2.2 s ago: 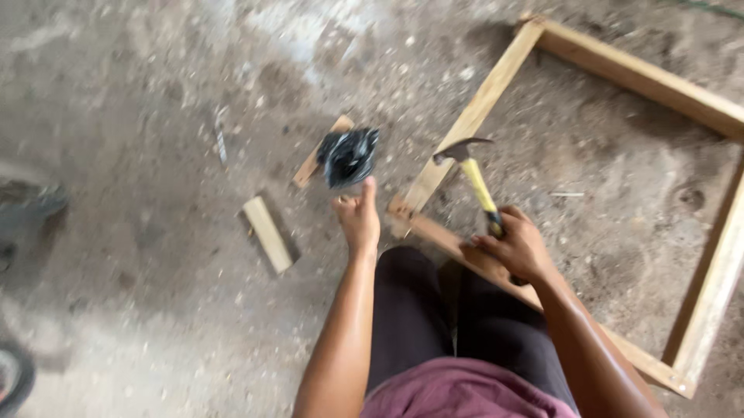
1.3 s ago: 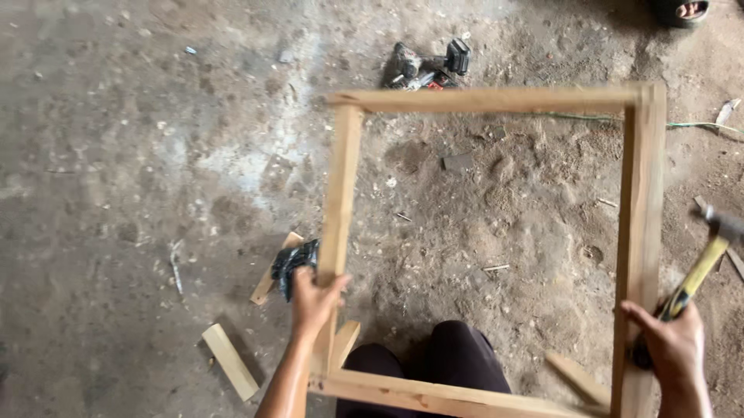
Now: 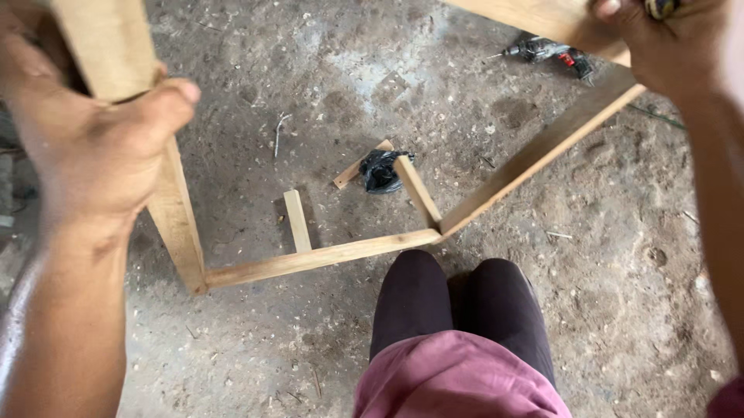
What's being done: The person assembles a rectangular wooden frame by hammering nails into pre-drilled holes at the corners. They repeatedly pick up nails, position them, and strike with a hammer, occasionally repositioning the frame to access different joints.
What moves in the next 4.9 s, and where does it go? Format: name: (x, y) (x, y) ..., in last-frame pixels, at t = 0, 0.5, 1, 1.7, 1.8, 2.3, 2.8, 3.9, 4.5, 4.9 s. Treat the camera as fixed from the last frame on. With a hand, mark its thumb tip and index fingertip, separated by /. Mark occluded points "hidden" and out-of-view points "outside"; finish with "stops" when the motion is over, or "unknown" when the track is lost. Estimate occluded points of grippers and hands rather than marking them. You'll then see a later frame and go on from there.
rectangular wooden frame: (541, 157) (412, 243) (346, 208) (457, 265) (463, 272) (466, 278) (459, 258) (484, 258) (485, 244) (488, 243)
yellow-handled claw hammer: (663, 7) (528, 258) (629, 258) (729, 266) (735, 271) (715, 299) (493, 253) (552, 247) (532, 234) (538, 239)
short reddish wood block with hole: (358, 167) (358, 167) (358, 167) (358, 167) (358, 167) (358, 167) (358, 167) (327, 183) (392, 199) (401, 200)
left hand: (174, 83)/(117, 20) (75, 26)/(92, 39) (329, 142)/(316, 141) (413, 196)/(407, 201) (418, 204)/(413, 209) (409, 205)/(412, 219) (402, 229)/(419, 233) (355, 210)/(343, 211) (387, 224)/(400, 209) (417, 213)/(408, 215)
right hand: (611, 23)/(623, 7) (508, 257)/(506, 239) (593, 241)/(619, 221) (696, 252)/(704, 234) (701, 255)/(710, 233) (689, 272)/(666, 287) (487, 282)/(473, 263) (536, 287)/(512, 275) (531, 262)/(506, 243) (534, 266)/(510, 245)

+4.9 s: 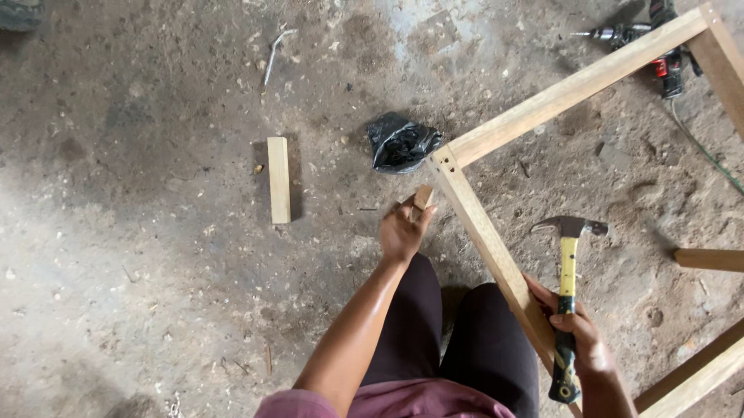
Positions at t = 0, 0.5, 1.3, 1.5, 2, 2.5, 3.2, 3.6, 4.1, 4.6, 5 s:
rectangular wooden frame: (506, 273) (498, 291) (486, 294) (487, 298) (492, 304) (451, 257) (478, 279) (484, 285) (487, 285) (485, 286) (486, 280)
yellow-handled claw hammer: (567, 290) (560, 308) (538, 304) (547, 312) (561, 311) (475, 248) (496, 255) (498, 257) (502, 253) (501, 252) (506, 245)
short reddish wood block with hole: (422, 200) (421, 204) (407, 218) (406, 222) (409, 221) (408, 221) (393, 216) (419, 223) (424, 216) (408, 221) (372, 220)
left hand: (430, 209)/(417, 206) (434, 204)/(418, 190) (416, 217)/(411, 192) (420, 224)/(414, 197) (430, 227)/(420, 201) (425, 230)/(415, 202) (433, 235)/(419, 201) (429, 233)/(437, 212) (428, 224)/(439, 211) (422, 232)/(413, 194) (350, 204)/(351, 203)
right hand: (556, 324)/(528, 281) (553, 344)/(525, 305) (534, 331)/(506, 297) (539, 336)/(514, 305) (537, 334)/(526, 320) (454, 274)/(458, 251) (477, 280)/(478, 269) (480, 279)/(480, 277) (485, 280)/(483, 276) (485, 280)/(483, 274) (490, 273)/(491, 268)

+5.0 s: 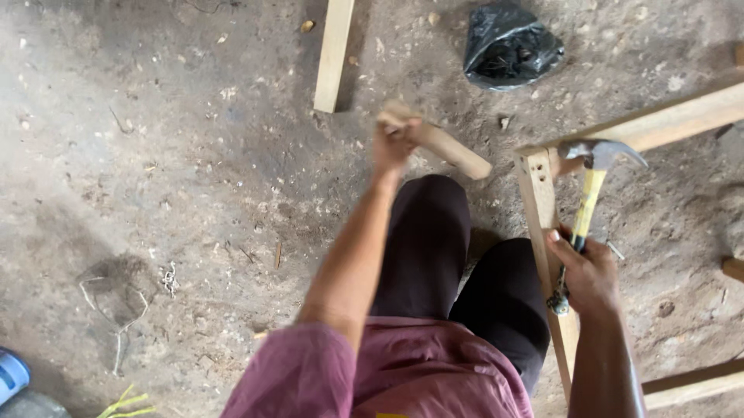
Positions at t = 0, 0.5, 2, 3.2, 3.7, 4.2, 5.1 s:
rectangular wooden frame: (543, 244) (532, 236) (519, 232) (530, 238) (544, 261) (548, 271) (545, 265)
yellow-handled claw hammer: (585, 215) (572, 219) (554, 227) (570, 226) (590, 245) (597, 251) (598, 259)
short reddish wood block with hole: (436, 139) (406, 161) (376, 130) stops
short pale wood block: (334, 53) (334, 53) (434, 144) (499, 163) (494, 163) (485, 150) (490, 155)
left hand: (414, 110)/(413, 109) (428, 159)/(416, 136) (415, 161)/(408, 134) (499, 171)/(501, 152) (505, 182)/(508, 165) (508, 213)/(534, 170) (511, 206)/(536, 186)
right hand: (553, 238)/(552, 232) (543, 241)/(543, 229) (528, 249)/(528, 242) (539, 247)/(538, 233) (555, 268)/(550, 256) (558, 276)/(552, 262) (559, 284)/(554, 269)

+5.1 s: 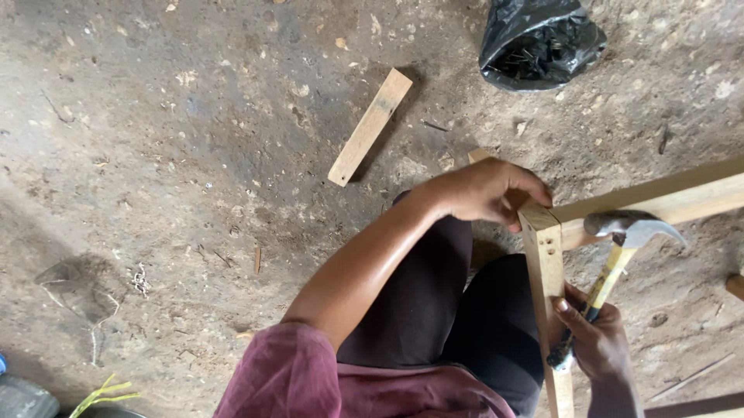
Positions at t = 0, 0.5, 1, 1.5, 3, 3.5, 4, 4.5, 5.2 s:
rectangular wooden frame: (549, 290) (554, 295) (551, 299) (552, 295) (538, 294) (538, 292) (537, 296) (532, 292) (535, 287)
yellow-handled claw hammer: (606, 282) (615, 285) (610, 290) (613, 290) (592, 283) (593, 285) (592, 285) (590, 286) (585, 278)
short pale wood block: (506, 186) (500, 182) (503, 186) (511, 199) (512, 210) (512, 210) (509, 208) (504, 194) (501, 199)
left hand: (520, 229)/(552, 209) (520, 226)/(549, 213) (517, 230)/(553, 216) (519, 228)/(553, 214) (511, 237)/(540, 218) (511, 235)/(532, 223) (513, 237)/(532, 224) (523, 234)/(525, 196) (499, 224)/(531, 206)
right hand: (560, 305)/(555, 286) (567, 310)/(560, 292) (564, 312)/(557, 290) (565, 314)/(560, 293) (547, 306)/(545, 286) (547, 305)/(544, 284) (547, 308)/(544, 289) (544, 307)/(544, 291) (543, 302)/(540, 286)

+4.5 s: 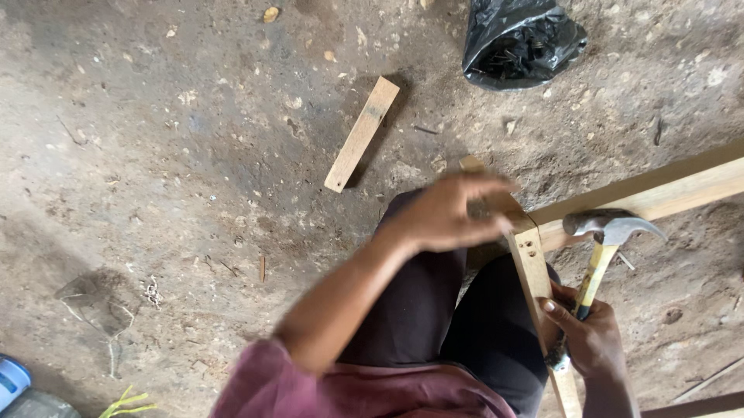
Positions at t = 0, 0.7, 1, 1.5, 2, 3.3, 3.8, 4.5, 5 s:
rectangular wooden frame: (535, 290) (534, 284) (534, 287) (534, 287) (535, 290) (524, 280) (506, 273) (491, 275) (492, 273)
yellow-handled claw hammer: (593, 281) (587, 274) (589, 276) (590, 277) (591, 278) (575, 274) (557, 273) (529, 269) (527, 264)
left hand: (513, 230)/(516, 193) (493, 222)/(524, 202) (495, 223)/(529, 205) (494, 239)/(534, 213) (497, 252)/(536, 230) (462, 145)/(467, 130) (414, 136)/(418, 126) (483, 60)/(480, 58) (473, 77)/(462, 67)
right hand: (547, 305)/(547, 289) (545, 299)/(542, 283) (547, 302)/(543, 286) (546, 301)/(545, 285) (546, 303)/(542, 284) (535, 298)/(535, 282) (518, 293)/(521, 275) (500, 292)/(503, 279) (498, 290)/(501, 275)

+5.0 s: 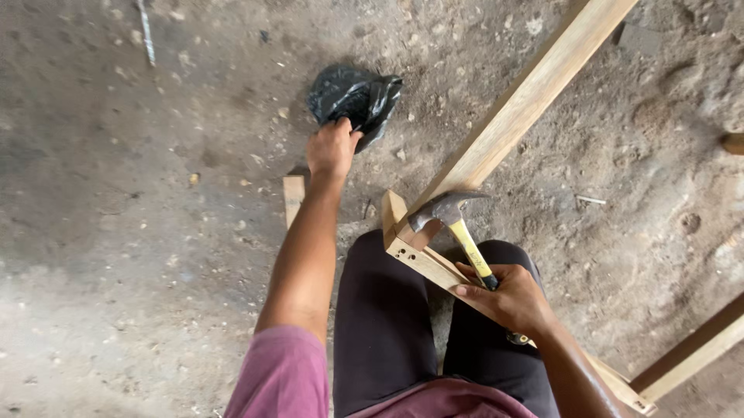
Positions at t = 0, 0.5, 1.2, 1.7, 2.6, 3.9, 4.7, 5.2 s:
rectangular wooden frame: (448, 276) (444, 268) (442, 260) (444, 251) (474, 265) (519, 312) (461, 250) (463, 261)
yellow-handled claw hammer: (472, 253) (467, 244) (463, 229) (470, 218) (498, 262) (464, 263) (485, 233) (496, 242)
small metal nail: hidden (368, 259) (399, 232) (401, 221) (412, 214) hidden hidden hidden
left hand: (360, 132)/(347, 130) (383, 261)/(385, 242) (405, 239)/(403, 228) (400, 234)/(395, 202) (405, 209)/(406, 189) (400, 209)/(405, 192) (342, 195)/(343, 184) (367, 205)/(363, 199)
right hand: (454, 290)/(461, 273) (453, 282)/(459, 271) (452, 269)/(457, 260) (457, 263)/(461, 248) (500, 306)/(504, 294) (470, 296)/(486, 295) (466, 270)/(478, 244) (470, 283)/(481, 251)

